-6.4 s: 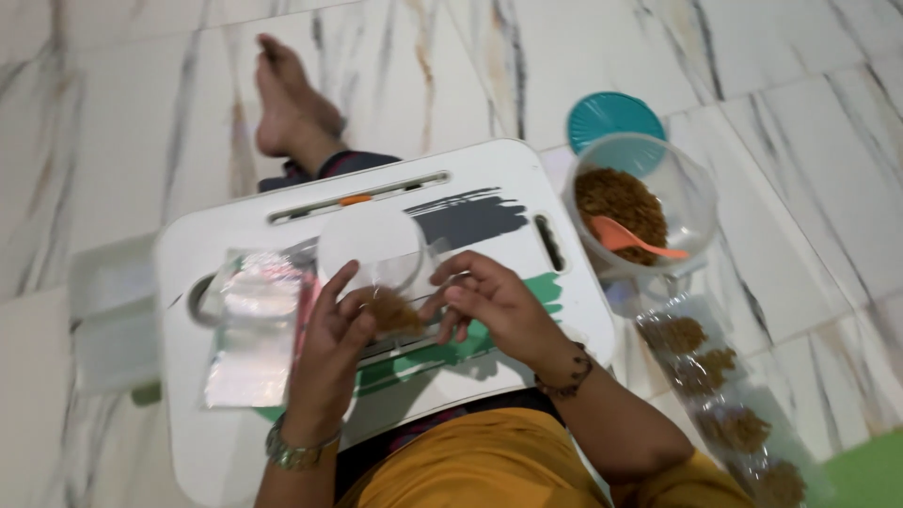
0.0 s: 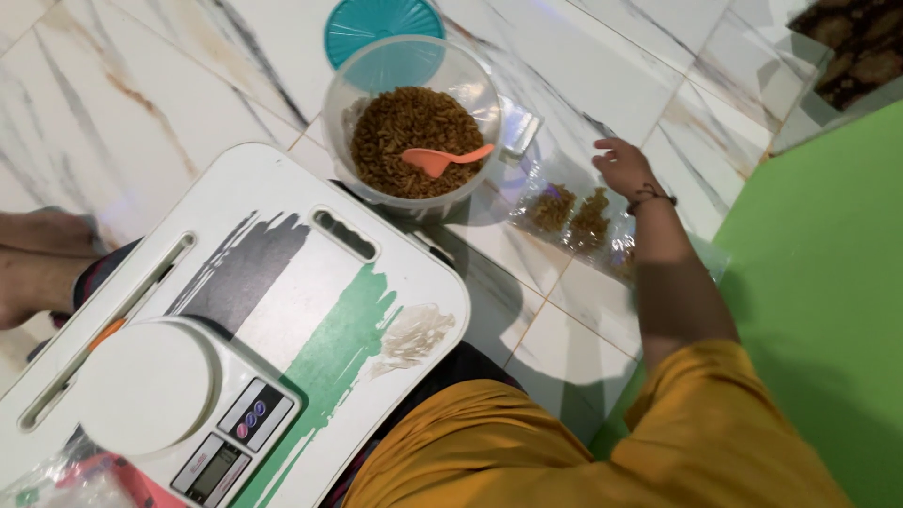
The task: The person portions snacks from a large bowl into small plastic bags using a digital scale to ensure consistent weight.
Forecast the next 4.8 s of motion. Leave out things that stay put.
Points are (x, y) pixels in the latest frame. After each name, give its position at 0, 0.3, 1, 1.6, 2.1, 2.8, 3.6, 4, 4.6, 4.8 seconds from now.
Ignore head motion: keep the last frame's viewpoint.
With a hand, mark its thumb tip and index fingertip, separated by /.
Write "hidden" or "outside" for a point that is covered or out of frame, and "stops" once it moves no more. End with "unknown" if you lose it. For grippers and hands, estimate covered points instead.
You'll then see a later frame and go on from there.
stack of empty clear plastic bags: (59, 485) (59, 485) outside outside outside outside outside outside stops
small clear plastic bag: hidden hidden hidden hidden hidden hidden (169, 386) (149, 457) (102, 484) (113, 478)
right hand: (597, 158)/(598, 142) (606, 90)/(603, 75) (145, 445)/(134, 438) (176, 400)/(166, 403) (204, 424)/(215, 417) (214, 428)/(234, 412) (176, 332)/(170, 311) (169, 428)/(173, 407) (178, 456)/(158, 432) (182, 462)/(161, 433)

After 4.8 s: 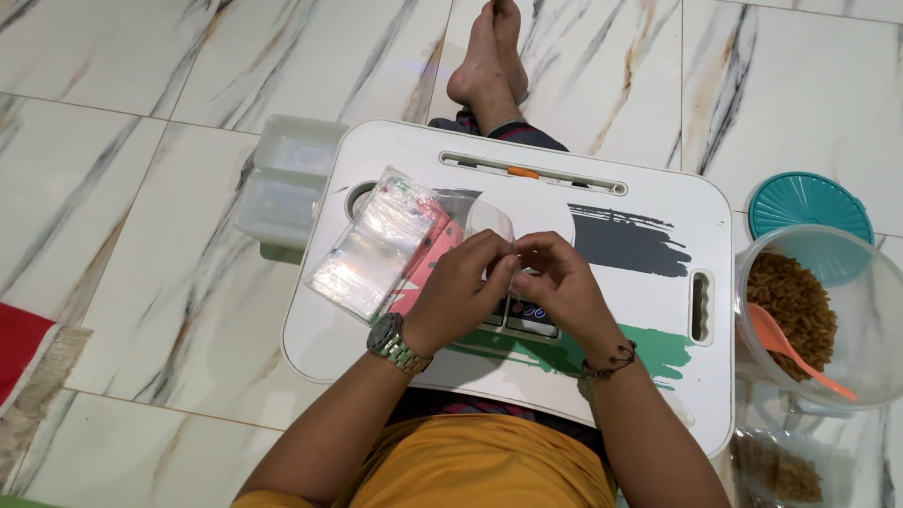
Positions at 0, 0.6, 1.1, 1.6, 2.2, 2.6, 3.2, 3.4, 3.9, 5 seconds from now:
small clear plastic bag: (495, 243) (492, 247) (491, 246) (489, 242) (504, 256) (502, 262) (492, 253) (490, 259) (499, 271) (508, 270)
left hand: (514, 255)/(510, 269) (509, 261)/(500, 276) (509, 261)/(496, 278) (506, 255)/(494, 273) (511, 283)/(523, 217) (513, 281)/(519, 222) (455, 260)/(464, 204) (454, 253)/(461, 215) (506, 290)/(510, 236) (515, 291)/(525, 247)
right hand: (514, 278)/(514, 248) (521, 265)/(519, 293) (523, 265)/(523, 297) (520, 260)/(517, 261) (533, 264)/(516, 269) (510, 283)/(509, 249) (516, 288)/(516, 241) (515, 288)/(515, 242) (504, 294)/(502, 251) (530, 290)/(519, 258)

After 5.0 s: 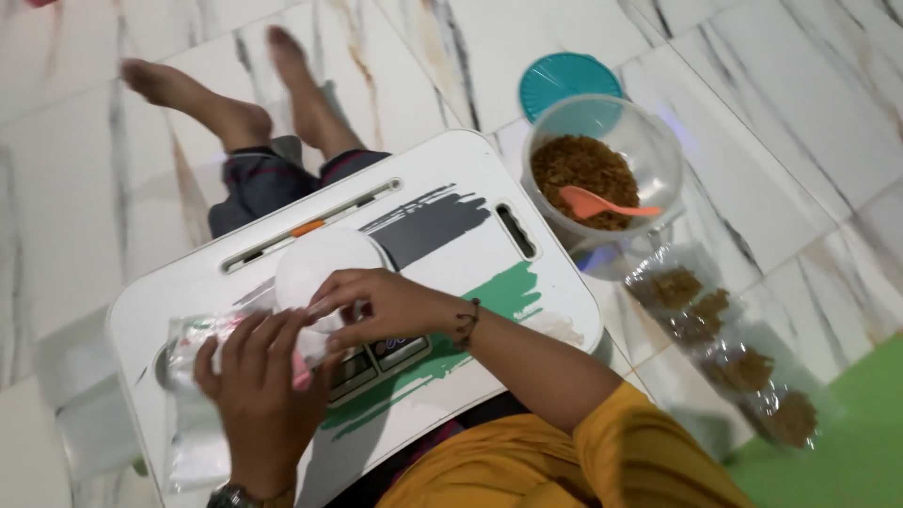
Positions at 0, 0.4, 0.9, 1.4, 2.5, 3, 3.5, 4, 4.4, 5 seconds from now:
small clear plastic bag: (303, 343) (232, 361) (275, 341) (275, 342) (272, 348) (279, 346) (324, 351) (310, 355) (297, 372) (305, 365)
orange plastic spoon: (602, 205) (602, 205) (579, 208) (564, 204) (570, 172) (551, 154) (328, 255) (295, 269) (537, 108) (566, 193)
left hand: (332, 350)/(301, 315) (218, 382)/(225, 330) (208, 330)/(270, 270) (209, 325)/(275, 269) (220, 326)/(261, 267) (227, 328)/(267, 268) (271, 325)/(335, 275) (251, 319)/(311, 278) (232, 328)/(295, 274) (230, 330)/(297, 265)
right hand: (332, 347)/(311, 323) (450, 193)/(440, 181) (604, 212)/(609, 225) (587, 208)/(592, 209) (598, 189)/(596, 202) (586, 169)/(588, 174) (362, 236)/(382, 238) (322, 254)/(337, 236) (562, 140)/(565, 151) (598, 193)/(601, 210)

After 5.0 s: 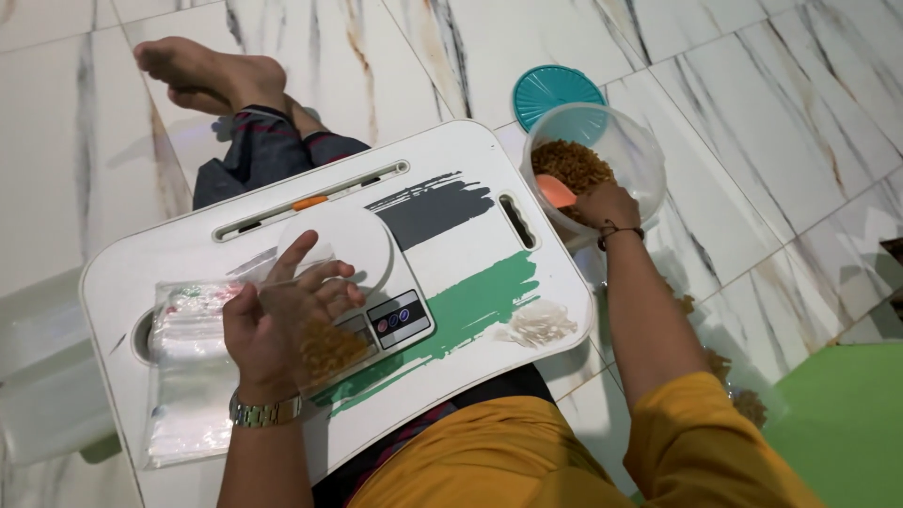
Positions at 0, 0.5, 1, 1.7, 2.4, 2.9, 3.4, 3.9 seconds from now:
small clear plastic bag: (317, 332) (320, 331) (320, 331) (321, 331) (320, 332) (317, 333) (327, 335) (336, 334)
orange plastic spoon: (560, 193) (563, 173) (564, 175) (564, 172) (565, 171) (563, 170) (456, 154) (303, 248)
left hand: (245, 288)/(314, 231) (245, 287)/(315, 230) (247, 290)/(316, 232) (249, 289)/(316, 232) (248, 289)/(315, 231) (245, 289)/(313, 231) (286, 285)/(326, 243) (279, 287)/(341, 249)
right hand: (591, 195)/(592, 211) (597, 186)/(594, 207) (600, 187)/(595, 206) (600, 187)/(595, 206) (600, 185)/(595, 205) (600, 185)/(593, 202) (512, 163)/(509, 170) (373, 216)/(382, 220)

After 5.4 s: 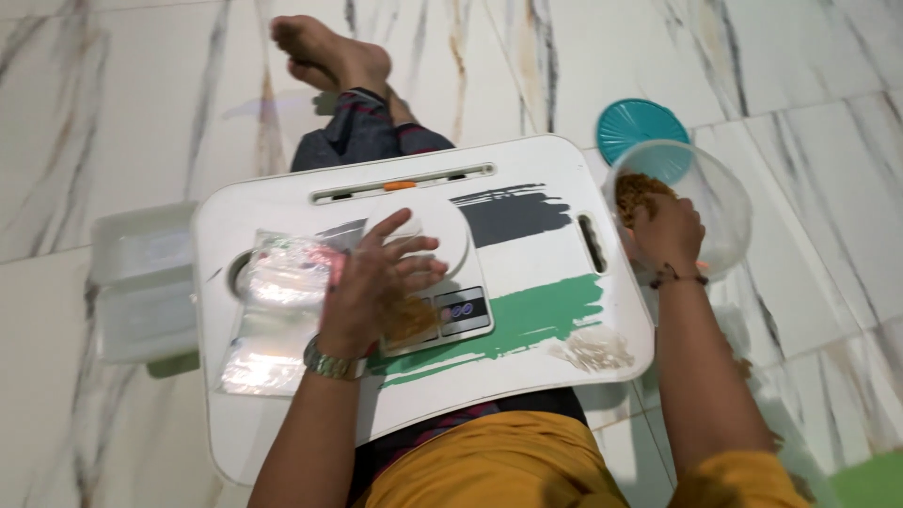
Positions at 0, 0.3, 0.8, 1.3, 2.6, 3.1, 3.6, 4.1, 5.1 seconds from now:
small clear plastic bag: (405, 301) (419, 284) (436, 247) (431, 240) (449, 235) (439, 247) (436, 257) (440, 260) (443, 251)
left hand: (362, 248)/(404, 211) (367, 238)/(408, 208) (445, 275)/(441, 246) (448, 272)/(438, 247) (430, 256)/(419, 233) (422, 257)/(416, 253) (417, 256)/(419, 246) (436, 275)/(427, 251) (443, 280)/(425, 242)
right hand: (639, 209)/(645, 211) (516, 240)/(506, 220) (453, 274)/(451, 265) (447, 285)/(454, 289) (456, 257)/(457, 244) (466, 249)/(463, 229) (488, 239)/(479, 222) (495, 243)/(486, 226) (501, 238)/(493, 223)

